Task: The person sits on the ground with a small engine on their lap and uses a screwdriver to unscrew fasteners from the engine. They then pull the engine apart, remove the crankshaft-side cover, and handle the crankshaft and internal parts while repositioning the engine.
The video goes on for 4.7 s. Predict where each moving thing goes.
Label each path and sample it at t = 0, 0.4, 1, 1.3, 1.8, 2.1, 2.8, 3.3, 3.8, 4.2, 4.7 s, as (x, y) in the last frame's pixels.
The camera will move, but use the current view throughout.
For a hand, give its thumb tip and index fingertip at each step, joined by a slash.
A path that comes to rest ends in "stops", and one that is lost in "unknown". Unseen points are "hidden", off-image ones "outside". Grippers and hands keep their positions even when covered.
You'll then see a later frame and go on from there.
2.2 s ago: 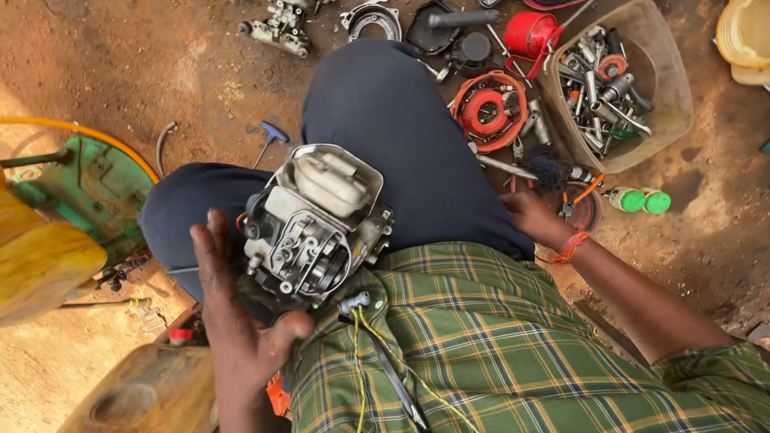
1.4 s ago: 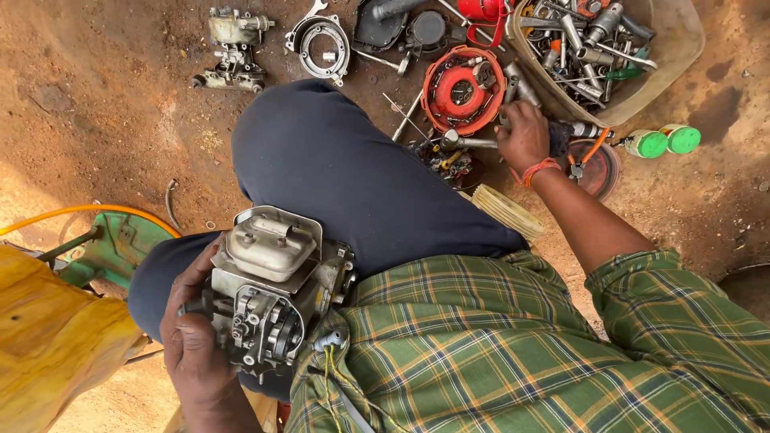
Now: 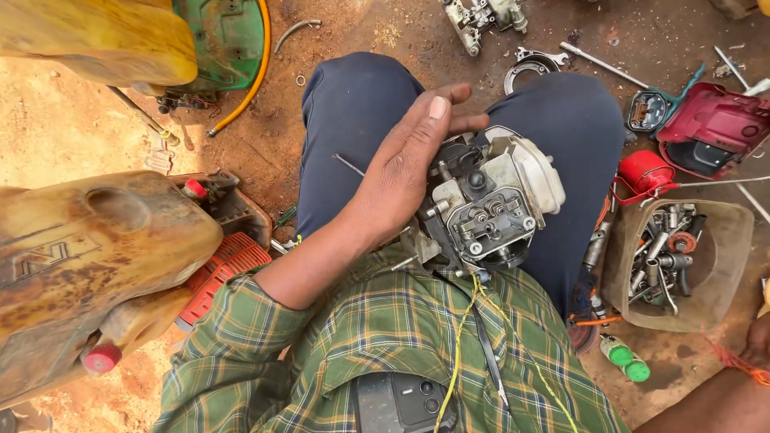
small grey metal engine: (487, 202) (472, 218) (476, 217) (470, 220) (471, 224) (471, 220) (465, 217) (471, 222) (473, 229) (472, 212) (468, 138)
green-handled screwdriver: hidden (655, 201) (579, 224) (513, 198) (500, 194) (497, 203) (494, 195) (504, 195) (534, 251) (479, 269) (504, 159)
left hand: (436, 103)/(470, 89) (444, 123)/(463, 117) (468, 133)/(474, 134) (471, 138)/(475, 147) (452, 142)/(455, 155) (456, 131)/(464, 139) (458, 125)/(468, 137) (464, 139)/(461, 145) (471, 158)/(457, 151) (466, 146)/(468, 139) (460, 63)/(463, 73)

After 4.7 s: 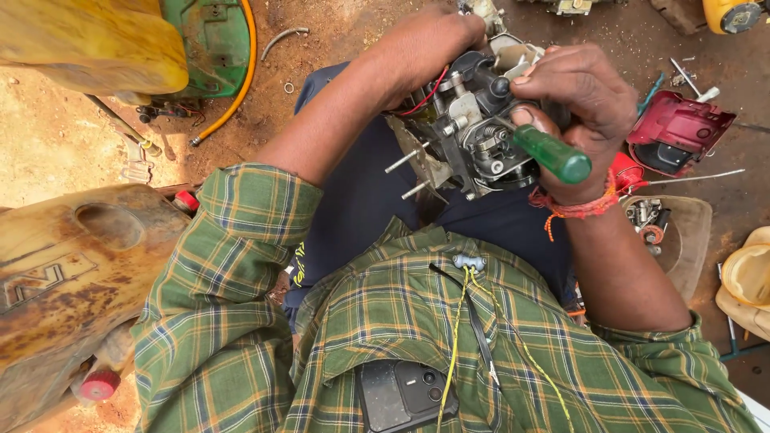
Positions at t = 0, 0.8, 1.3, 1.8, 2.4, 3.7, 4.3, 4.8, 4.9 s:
small grey metal engine: (479, 123) (477, 134) (480, 135) (477, 136) (474, 138) stops
green-handled screwdriver: (537, 143) (479, 103) (575, 77) (582, 77) (573, 97) (574, 93) (565, 101) (571, 99) (571, 99)
left hand: (479, 44)/(477, 55) (472, 76)/(474, 81) (498, 52)/(499, 68) (498, 55)/(500, 72) (496, 61)/(497, 72) (500, 69)/(496, 83) (499, 67)/(497, 79) stops
right hand: (508, 113)/(524, 91) (454, 173)/(490, 47) (522, 100)/(546, 72) (519, 103)/(542, 82) (511, 115)/(534, 93) (512, 113)/(535, 90) (506, 117)/(527, 96) stops

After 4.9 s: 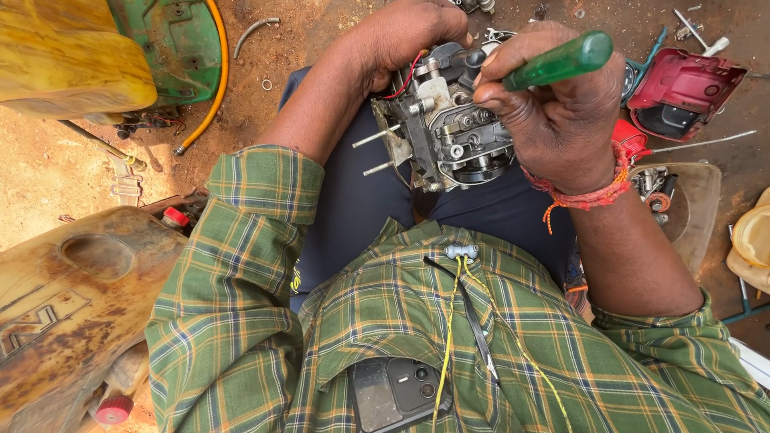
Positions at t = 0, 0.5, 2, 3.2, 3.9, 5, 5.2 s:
left hand: (464, 42)/(468, 45) (468, 41)/(465, 53) (473, 38)/(478, 47) (456, 39)/(458, 49) (473, 50)/(461, 55) (481, 50)/(445, 60) (490, 36)/(473, 28)
right hand: (476, 98)/(497, 73) (479, 87)/(497, 60) (479, 98)/(496, 71) (476, 104)/(495, 79) (475, 100)/(496, 68) (464, 105)/(483, 88) (463, 102)/(482, 90)

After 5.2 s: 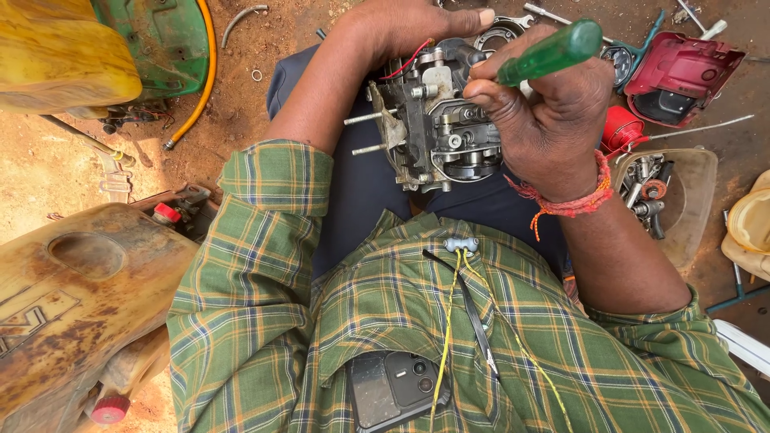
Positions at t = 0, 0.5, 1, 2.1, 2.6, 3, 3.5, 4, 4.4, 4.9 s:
small grey metal engine: (444, 115) (454, 89) (445, 90) (450, 101) (450, 103) (448, 103) (444, 105) stops
green-handled screwdriver: (533, 63) (511, 6) (508, 67) (519, 76) (507, 77) (501, 81) (501, 77) (508, 62) (507, 61) (504, 70)
left hand: (488, 25)/(469, 18) outside/(457, 17) outside/(472, 11) (443, 19)/(454, 15) (452, 17)/(449, 34) (464, 12)/(461, 31) (440, 28)/(459, 14) (449, 27)/(457, 27) (458, 19)/(455, 29) (460, 23)/(454, 27)
right hand: (462, 93)/(481, 80) (464, 53)/(480, 32) (451, 83)/(475, 70) (454, 95)/(477, 77) (451, 97)/(476, 81) (447, 94)/(478, 86) (450, 96)/(477, 85) (453, 93)/(480, 77) (457, 91)/(478, 75) (452, 93)/(479, 82)

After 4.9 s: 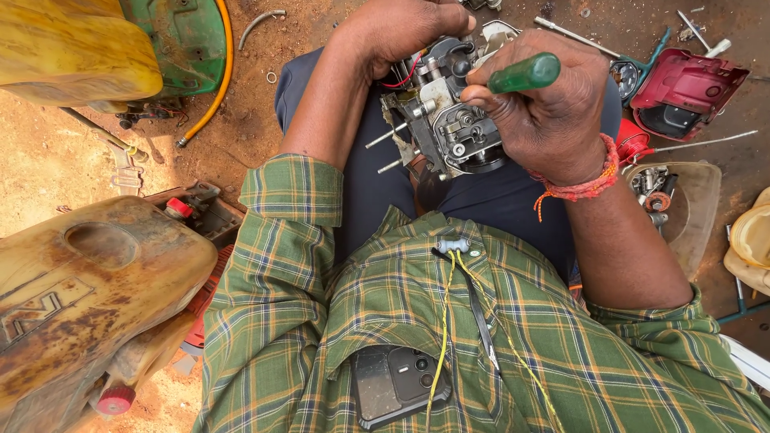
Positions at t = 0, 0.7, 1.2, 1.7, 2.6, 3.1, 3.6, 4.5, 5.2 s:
small grey metal engine: (450, 106) (448, 106) (449, 105) (449, 105) (450, 105) (491, 98) (494, 75) (505, 135) (500, 135)
green-handled screwdriver: (513, 77) (508, 72) (509, 75) (511, 73) (513, 73) (566, 38) (758, 59) hidden hidden
left hand: (470, 31)/(463, 35) (478, 12)/(469, 21) (471, 25)/(455, 33) (471, 21)/(462, 28) (473, 20)/(461, 26) (500, 194)/(476, 36) (472, 136)/outside (435, 125)/(461, 116) (441, 113)/(458, 91)
right hand: (461, 98)/(487, 87) (458, 97)/(481, 84) (459, 96)/(484, 83) (460, 97)/(486, 85) (461, 96)/(486, 84) (592, 30)/(581, 21) outside/(764, 74) (562, 171)/(562, 167) (546, 194)/(571, 149)

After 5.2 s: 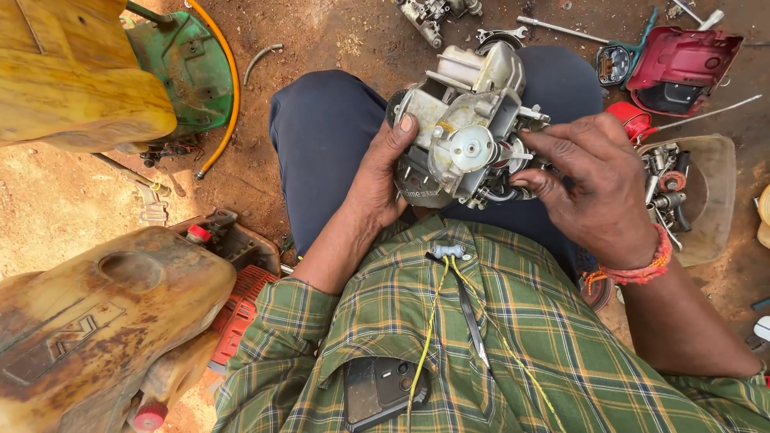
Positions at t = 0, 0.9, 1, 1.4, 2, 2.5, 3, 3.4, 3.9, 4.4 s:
small grey metal engine: (464, 132) (456, 133) (455, 135) (427, 80) (465, 68) (549, 87) (629, 135) (622, 134) (614, 150) (613, 157)
left hand: (406, 120)/(428, 99) (403, 123)/(416, 95) (402, 124)/(414, 96) (402, 110)/(347, 15) (472, 104)/outside (584, 172)/(546, 73) (583, 201)/(592, 101) (540, 128)/(521, 76) (524, 151)/(506, 93) (522, 160)/(511, 93)
right hand: (513, 182)/(527, 137) (507, 170)/(520, 153) (503, 174)/(517, 153) (479, 133)/(483, 112) (490, 122)/(491, 100) (618, 130)/(631, 85) (706, 122)/(707, 86) (671, 128)/(689, 90) (657, 142)/(657, 114) (711, 158)/(687, 122)

